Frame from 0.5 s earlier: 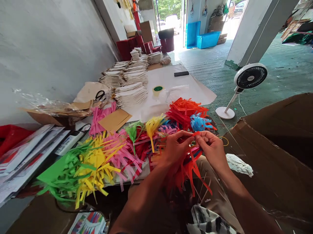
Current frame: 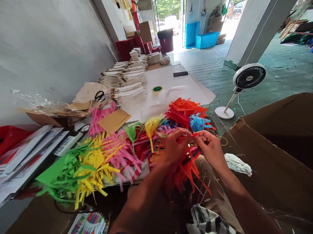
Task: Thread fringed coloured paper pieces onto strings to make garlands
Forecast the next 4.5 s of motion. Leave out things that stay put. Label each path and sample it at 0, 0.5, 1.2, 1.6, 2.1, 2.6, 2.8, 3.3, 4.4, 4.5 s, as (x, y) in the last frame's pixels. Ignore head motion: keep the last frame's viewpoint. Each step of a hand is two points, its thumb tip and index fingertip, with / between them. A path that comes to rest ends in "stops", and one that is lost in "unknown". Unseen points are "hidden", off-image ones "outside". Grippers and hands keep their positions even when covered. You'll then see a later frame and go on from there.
left hand: (193, 137)/(192, 138) (194, 138)/(191, 137) (189, 133)/(188, 136) (188, 131)/(188, 135) (192, 135)/(188, 136) (193, 137)/(188, 135) (193, 137)/(187, 134) (192, 136)/(190, 137) stops

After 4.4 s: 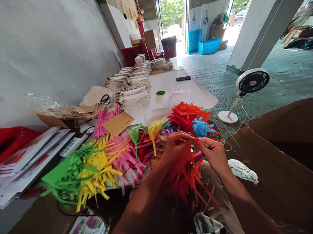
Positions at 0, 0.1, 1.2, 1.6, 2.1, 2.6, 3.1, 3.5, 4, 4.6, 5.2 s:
multicoloured tassel garland on string: (188, 174) (188, 174) (194, 172) (198, 173) (195, 173) (191, 171) (192, 172) (193, 173) stops
orange-red paper tassel: (179, 167) (179, 167) (185, 151) (186, 155) (188, 160) (180, 157) (181, 162) hidden hidden hidden hidden
blue paper tassel: (202, 127) (202, 127) (202, 127) (202, 127) (202, 126) (177, 102) (184, 141) (192, 139) stops
left hand: (195, 141)/(195, 141) (194, 139)/(193, 141) (184, 153)/(179, 155) (184, 139)/(180, 135) (208, 141)/(206, 142) (169, 84)/(166, 84) (196, 135)/(190, 133) (197, 137)/(195, 137) (197, 139)/(196, 139) stops
right hand: (195, 140)/(192, 143) (195, 140)/(193, 145) (218, 141)/(215, 144) (220, 140)/(215, 143) (216, 146)/(211, 148) (214, 146)/(210, 149) (211, 144)/(209, 146) (200, 137)/(199, 136) (199, 138)/(197, 138) stops

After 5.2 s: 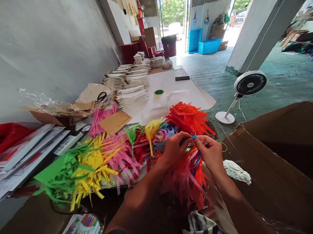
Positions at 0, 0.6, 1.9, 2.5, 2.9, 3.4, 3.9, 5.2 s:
blue paper tassel: (191, 139) (181, 144) (185, 145) (187, 144) (187, 146) (184, 153) (186, 152) (177, 154)
dark red paper tassel: hidden hidden hidden hidden hidden hidden (188, 137) (182, 140)
left hand: (191, 139)/(192, 139) (188, 133)/(185, 138) (190, 134)/(185, 143) (190, 136)/(188, 136) (190, 137)/(190, 139) (188, 161)/(182, 161) (196, 137)/(197, 141) (195, 141)/(194, 138)
right hand: (194, 137)/(193, 140) (194, 138)/(192, 141) (190, 142)/(189, 146) (189, 143)/(188, 147) (190, 144)/(189, 145) (205, 139)/(203, 142) (205, 139)/(204, 144) (196, 136)/(195, 139)

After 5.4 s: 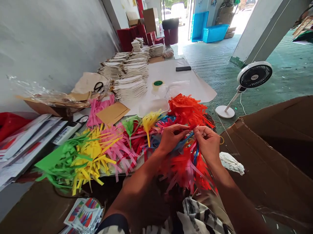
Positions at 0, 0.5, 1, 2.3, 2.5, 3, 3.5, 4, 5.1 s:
multicoloured tassel garland on string: (188, 164) (188, 166) (189, 165) (188, 168) (188, 168) (197, 159) (200, 175) (192, 162) (193, 164)
blue paper tassel: (175, 146) (176, 146) (176, 148) (174, 151) (175, 152) (187, 140) (197, 157) (181, 145) (173, 150)
dark red paper tassel: (179, 132) (181, 133) (183, 135) (182, 137) (182, 138) (182, 135) (196, 151) (175, 140) (170, 140)
left hand: (191, 132)/(190, 129) (187, 125)/(183, 124) (187, 125)/(186, 131) (189, 130)/(188, 131) (187, 130)/(189, 130) (189, 135)/(184, 135) (202, 175)/(199, 159) (181, 157)/(174, 153) (165, 125)/(169, 127)
right hand: (194, 128)/(193, 133) (190, 128)/(190, 134) (188, 130)/(190, 136) (188, 133)/(188, 137) (189, 133)/(187, 132) (204, 118)/(204, 120) (205, 138)/(206, 141) (191, 116)/(192, 119) (191, 119)/(192, 122)

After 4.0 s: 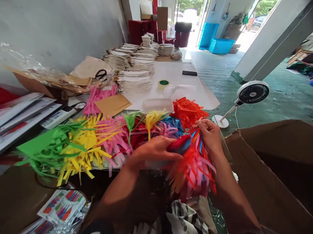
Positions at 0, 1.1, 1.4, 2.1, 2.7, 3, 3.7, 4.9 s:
multicoloured tassel garland on string: (194, 166) (192, 168) (193, 166) (191, 164) (191, 164) (192, 164) (191, 166) (187, 162)
blue paper tassel: (183, 148) (173, 151) (175, 147) (174, 147) (172, 146) (177, 144) (176, 146) (173, 144)
dark red paper tassel: (179, 142) (171, 141) (171, 138) (171, 137) (171, 137) (178, 136) (172, 137) hidden
pink paper tassel: (167, 130) (172, 125) (169, 120) (173, 120) (176, 122) (176, 121) (171, 126) (178, 125)
left hand: (185, 159)/(176, 155) (169, 126)/(172, 128) (166, 120)/(170, 120) (171, 118)/(171, 116) (176, 127)/(181, 129) (178, 130)/(180, 134) (176, 116)/(177, 107) (187, 124)/(182, 119)
right hand: (198, 121)/(197, 124) (197, 124)/(196, 127) (198, 123)/(197, 127) (199, 123)/(198, 125) (197, 121)/(196, 125) (199, 122)/(197, 125) (196, 124)/(195, 126) (190, 122)/(188, 123)

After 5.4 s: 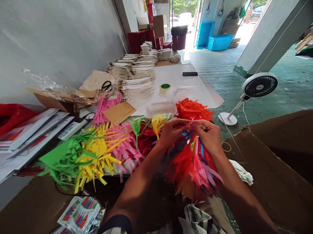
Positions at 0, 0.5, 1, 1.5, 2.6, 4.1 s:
pink paper tassel: (185, 127) (186, 127) (185, 129) (183, 132) (180, 140) (179, 135)
yellow paper tassel: (158, 123) (158, 123) (158, 123) (158, 123) (158, 123) (153, 127)
left hand: (191, 127)/(190, 122) (190, 126)/(192, 123) (188, 124)/(187, 123) (189, 121)/(186, 124) (191, 125)/(190, 126) (164, 125)/(171, 124)
right hand: (191, 124)/(190, 123) (190, 125)/(190, 124) (188, 125)/(188, 124) (190, 123)/(190, 124) (188, 126)/(191, 133) (206, 120)/(206, 121)

